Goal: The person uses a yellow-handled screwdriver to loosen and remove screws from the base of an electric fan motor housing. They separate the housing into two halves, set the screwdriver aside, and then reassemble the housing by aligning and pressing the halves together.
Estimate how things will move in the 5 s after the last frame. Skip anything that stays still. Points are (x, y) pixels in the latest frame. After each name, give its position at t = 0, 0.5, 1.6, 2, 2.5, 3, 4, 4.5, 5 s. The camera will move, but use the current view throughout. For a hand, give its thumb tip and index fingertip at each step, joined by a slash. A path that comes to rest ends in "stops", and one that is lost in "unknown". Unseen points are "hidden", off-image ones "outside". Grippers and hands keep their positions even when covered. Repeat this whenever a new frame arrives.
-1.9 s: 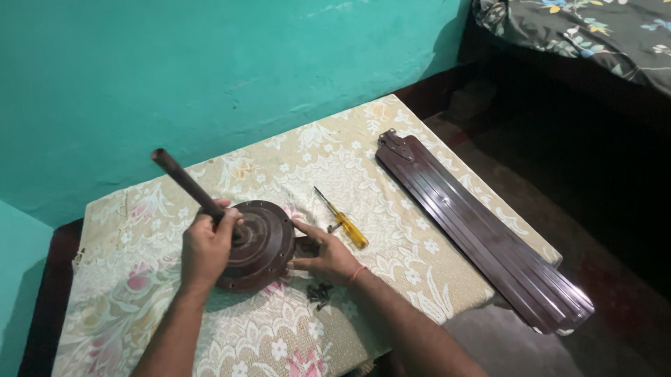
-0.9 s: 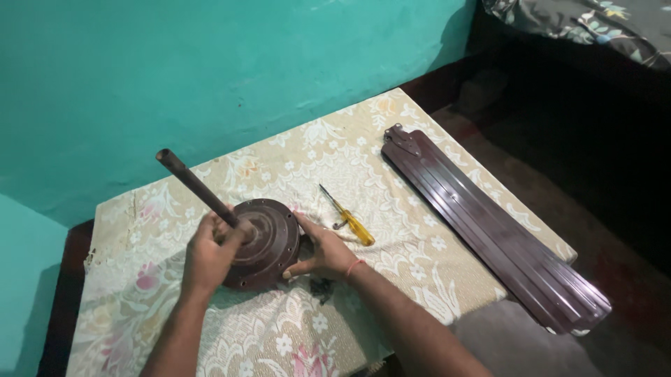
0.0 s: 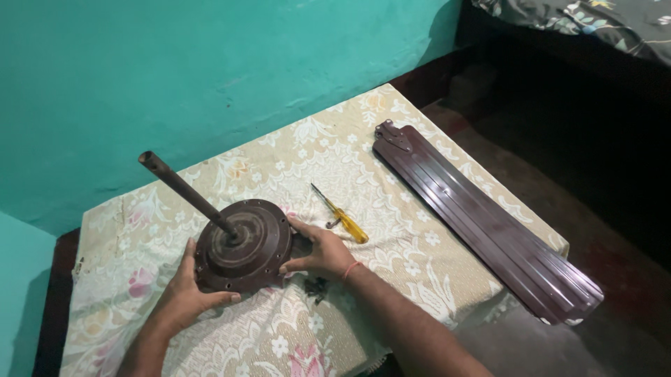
left hand: (240, 296)/(184, 239) (240, 296)/(192, 239) (242, 296)/(194, 245) (246, 294)/(201, 250) (242, 294)/(197, 242) (242, 296)/(193, 245) (241, 294)/(190, 243) (242, 293)/(196, 245) (243, 291)/(197, 246)
right hand: (284, 275)/(289, 218) (288, 272)/(292, 222) (287, 260)/(286, 221) (286, 266)/(286, 218) (285, 264)/(284, 222) (284, 270)/(287, 218) (282, 266)/(280, 218) (289, 253)/(287, 221) (311, 221)/(298, 215)

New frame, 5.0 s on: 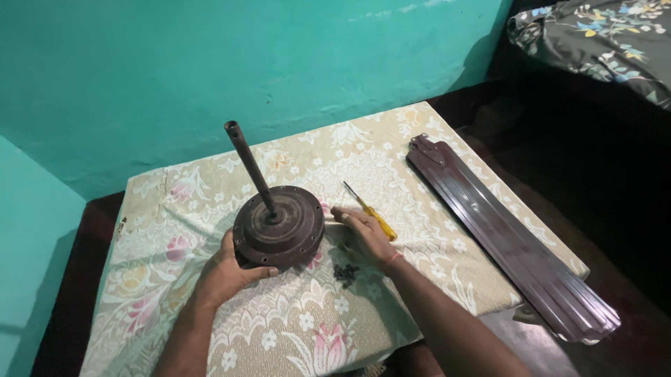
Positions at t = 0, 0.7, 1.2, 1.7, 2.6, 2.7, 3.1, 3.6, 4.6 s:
left hand: (276, 272)/(236, 225) (276, 273)/(238, 226) (276, 275)/(237, 226) (275, 278)/(231, 229) (278, 233)/(279, 223) (282, 232)/(284, 223) (247, 225)/(255, 227) (244, 206)/(250, 207) (250, 212)/(249, 206)
right hand: (346, 215)/(333, 208) (387, 225)/(393, 208) (358, 222)/(356, 215) (363, 224)/(362, 219) (302, 239)/(300, 233) (291, 243)/(288, 234) (290, 219)/(286, 210) (277, 217)/(277, 204) (269, 212)/(270, 198)

